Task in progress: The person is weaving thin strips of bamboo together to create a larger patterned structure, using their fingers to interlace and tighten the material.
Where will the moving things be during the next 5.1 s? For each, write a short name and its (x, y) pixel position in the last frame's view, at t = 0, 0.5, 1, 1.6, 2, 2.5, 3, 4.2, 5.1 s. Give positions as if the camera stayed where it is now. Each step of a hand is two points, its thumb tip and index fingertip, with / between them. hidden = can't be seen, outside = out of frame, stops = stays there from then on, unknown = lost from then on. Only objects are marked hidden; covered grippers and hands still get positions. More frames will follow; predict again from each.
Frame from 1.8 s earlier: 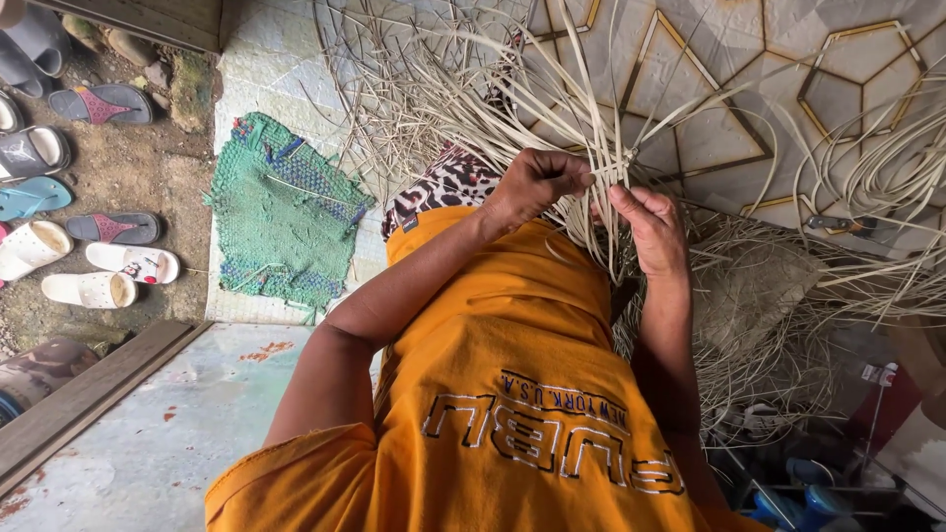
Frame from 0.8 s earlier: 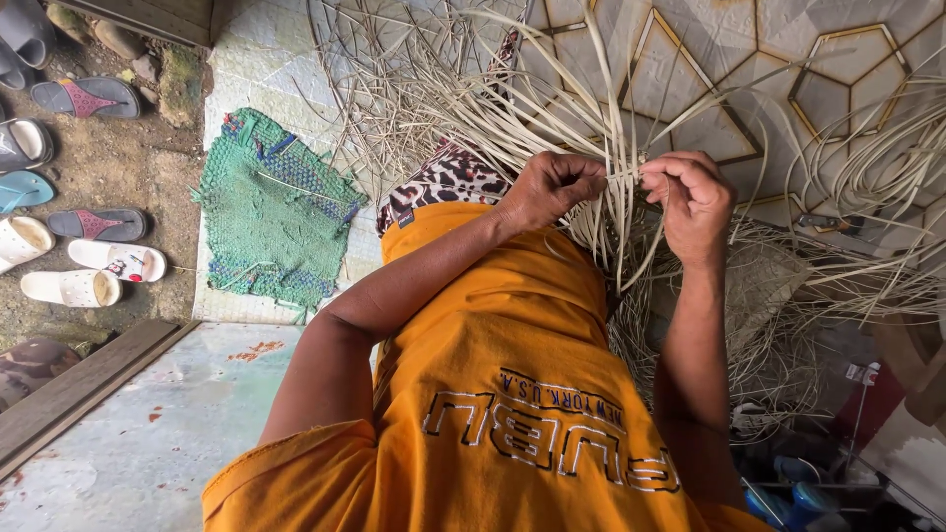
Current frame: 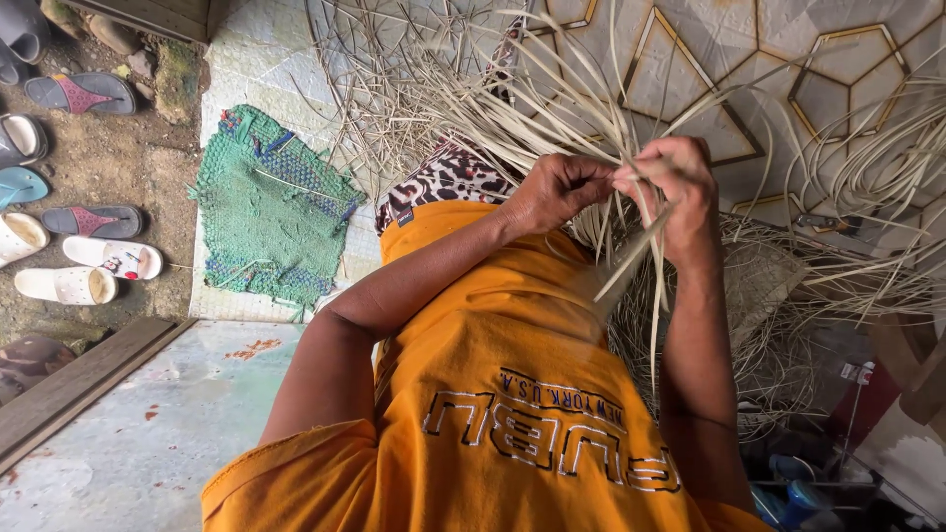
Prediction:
woven bamboo strip bundle: (618, 177) (617, 169) (622, 162) (634, 166) (627, 162) (630, 170) (622, 166) (619, 165) (612, 191)
left hand: (612, 189)/(620, 192) (599, 163)/(609, 160) (617, 165)/(611, 163) (623, 183)/(628, 179) (615, 163)/(623, 172) (626, 180)/(630, 178) (608, 173)/(615, 181) (611, 175)/(611, 186) (615, 205)/(607, 223)
right hand: (614, 181)/(624, 168) (616, 184)/(615, 185) (626, 176)/(617, 181) (636, 168)/(638, 157) (630, 173)/(633, 178) (634, 160)/(635, 158) (628, 183)/(630, 185) (631, 193)/(626, 192) (608, 184)/(614, 176)

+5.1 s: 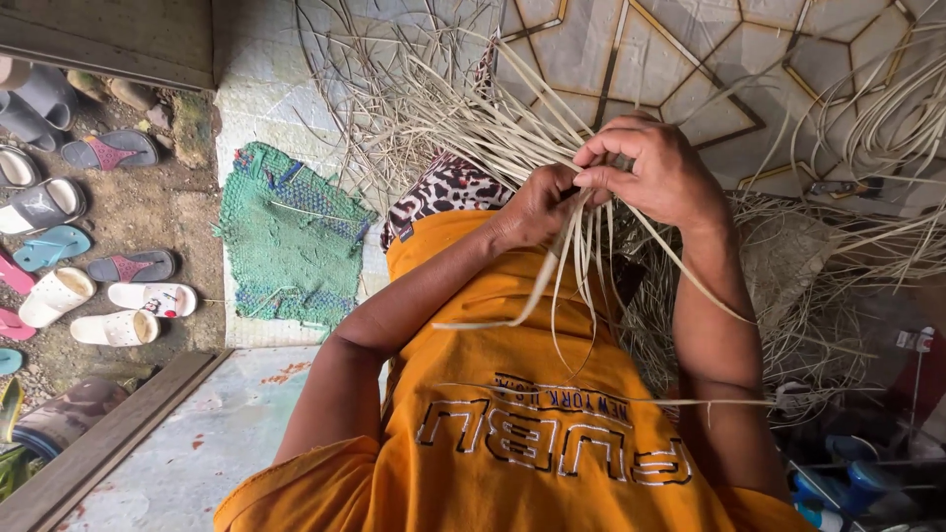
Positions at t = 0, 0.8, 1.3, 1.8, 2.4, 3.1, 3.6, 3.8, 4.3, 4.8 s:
woven bamboo strip bundle: (585, 183) (611, 201) (608, 202) (609, 193) (606, 194) (602, 196) (604, 192) (615, 193) stops
left hand: (590, 197)/(586, 216) (600, 214)/(598, 225) (601, 202)/(590, 217) (606, 208)/(583, 228) (614, 213)/(587, 238) (606, 213)/(608, 214) (604, 208)/(612, 207) (614, 213)/(617, 204) (616, 194)/(610, 217) (608, 194)/(608, 211)
right hand: (580, 177)/(585, 168) (617, 158)/(623, 156) (621, 206)/(616, 191) (616, 185)/(620, 180) (605, 177)/(611, 172) (605, 189)/(612, 183) (615, 182)/(619, 180) (622, 169)/(631, 171) (621, 164)/(628, 168) (619, 157)/(626, 162)

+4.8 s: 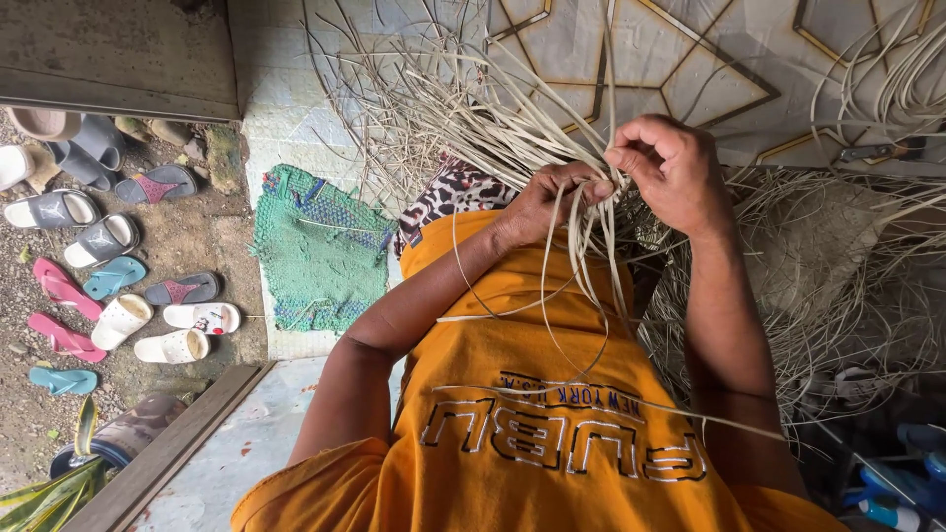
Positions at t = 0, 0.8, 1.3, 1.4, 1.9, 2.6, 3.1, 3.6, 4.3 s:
left hand: (602, 186)/(604, 202) (608, 194)/(610, 193) (611, 197)/(613, 201) (612, 199)/(614, 200) (606, 197)/(608, 199) (603, 172)/(607, 181) (617, 167)/(613, 179) (599, 118)/(599, 126) (592, 178)/(587, 167)
right hand: (612, 148)/(620, 152) (615, 165)/(602, 156) (620, 184)/(608, 176) (613, 192)/(610, 180) (630, 160)/(636, 155) (646, 205)/(642, 204) (602, 214)/(600, 198) (594, 215)/(622, 231) (584, 212)/(611, 225)

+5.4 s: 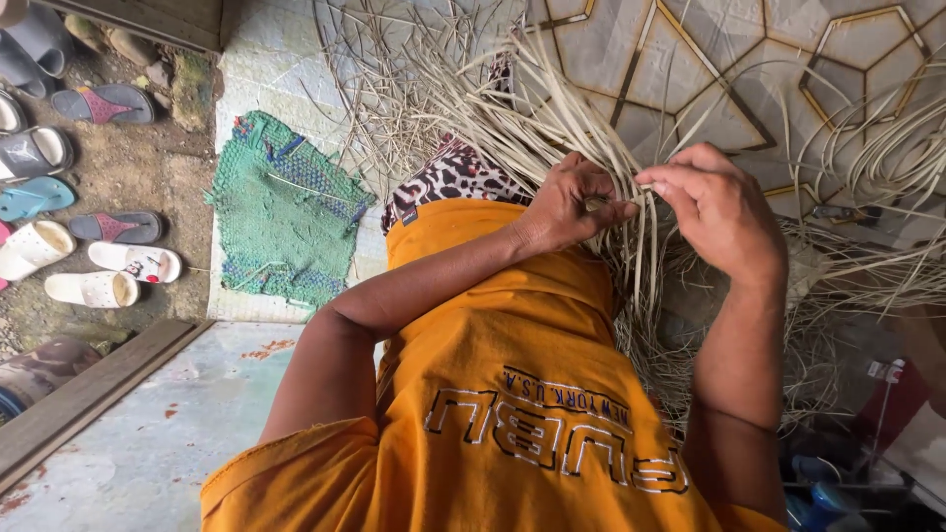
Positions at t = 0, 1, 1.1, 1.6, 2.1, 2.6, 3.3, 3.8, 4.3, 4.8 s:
woven bamboo strip bundle: (630, 198) (629, 177) (628, 174) (610, 178) (626, 193) (627, 195) (629, 184) (637, 188) (634, 182) (626, 174)
left hand: (630, 213)/(609, 212) (635, 173)/(611, 193) (635, 168)/(615, 192) (629, 162)/(598, 179) (638, 196)/(611, 189) (628, 191)/(617, 187) (609, 188)/(614, 187) (614, 193)/(618, 191) (610, 185)/(615, 185) (605, 162)/(612, 165)
right hand: (661, 187)/(645, 174) (651, 166)/(650, 161) (649, 163)/(649, 157) (607, 189)/(603, 187) (539, 221)/(533, 229) (617, 212)/(613, 235) (624, 206)/(615, 211) (654, 193)/(650, 170) (626, 195)/(631, 195) (627, 188)/(628, 191)

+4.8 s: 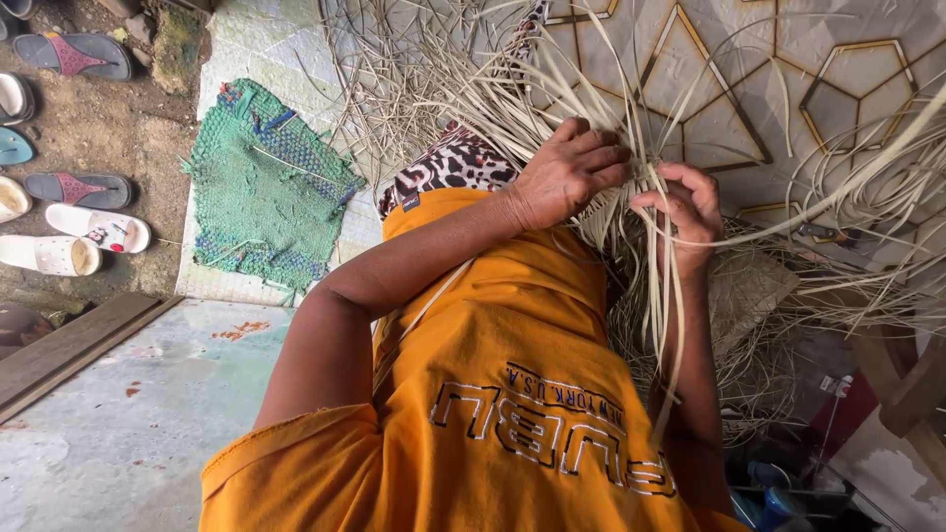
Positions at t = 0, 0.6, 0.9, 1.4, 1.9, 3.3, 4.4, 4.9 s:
woven bamboo strip bundle: (640, 180) (639, 178) (638, 176) (637, 178) (634, 176) (635, 193) (624, 199) (626, 184)
left hand: (625, 166)/(629, 170) (615, 173)/(623, 173) (623, 182)/(627, 184) (606, 168)/(626, 169) (625, 183)/(628, 184) (630, 202)/(628, 214) (629, 202)/(636, 208) (629, 177)/(620, 204)
right hand: (636, 194)/(637, 197) (640, 190)/(637, 192) (630, 191)/(631, 187) (635, 190)/(635, 188) (635, 191)/(632, 188) (641, 187)/(645, 176) (645, 181)/(649, 179) (646, 200)/(639, 197)

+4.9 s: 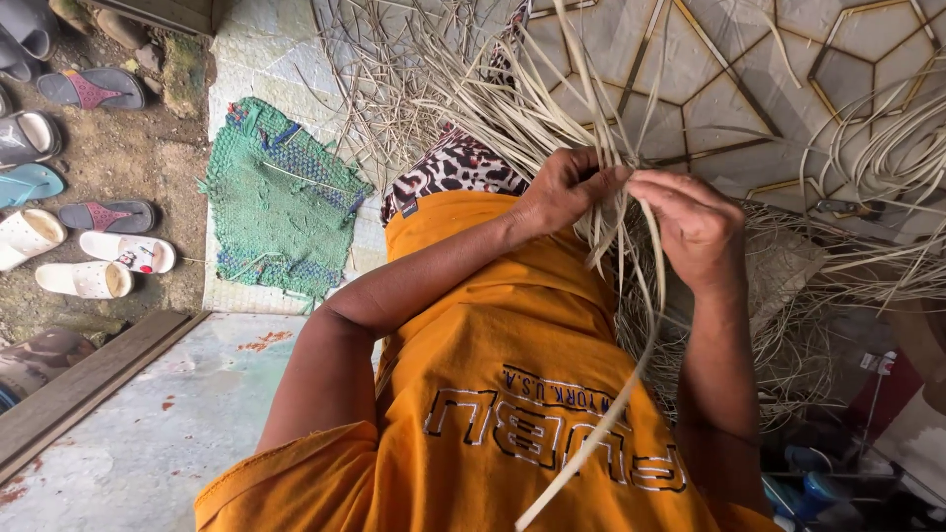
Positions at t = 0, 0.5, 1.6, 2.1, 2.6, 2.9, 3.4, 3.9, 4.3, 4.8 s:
woven bamboo strip bundle: (618, 180) (624, 192) (626, 205) (627, 208) (621, 208) (619, 209) (627, 217) (627, 215) (631, 217) (634, 217)
left hand: (619, 173)/(612, 201) (622, 208)/(618, 225) (621, 224)/(635, 213) (629, 219)/(633, 219) (631, 204)/(632, 207) (630, 199)/(627, 209) (630, 228)/(597, 237) (631, 228)/(590, 234) (635, 231)/(588, 235) (632, 223)/(608, 234)
right hand: (640, 195)/(633, 192) (638, 165)/(645, 168) (640, 206)/(648, 199) (640, 195)/(651, 194) (623, 257)/(602, 228) (630, 274)/(627, 290) (655, 212)/(651, 197) (659, 210)/(649, 197) (661, 210)/(653, 203) (656, 208)/(655, 201)

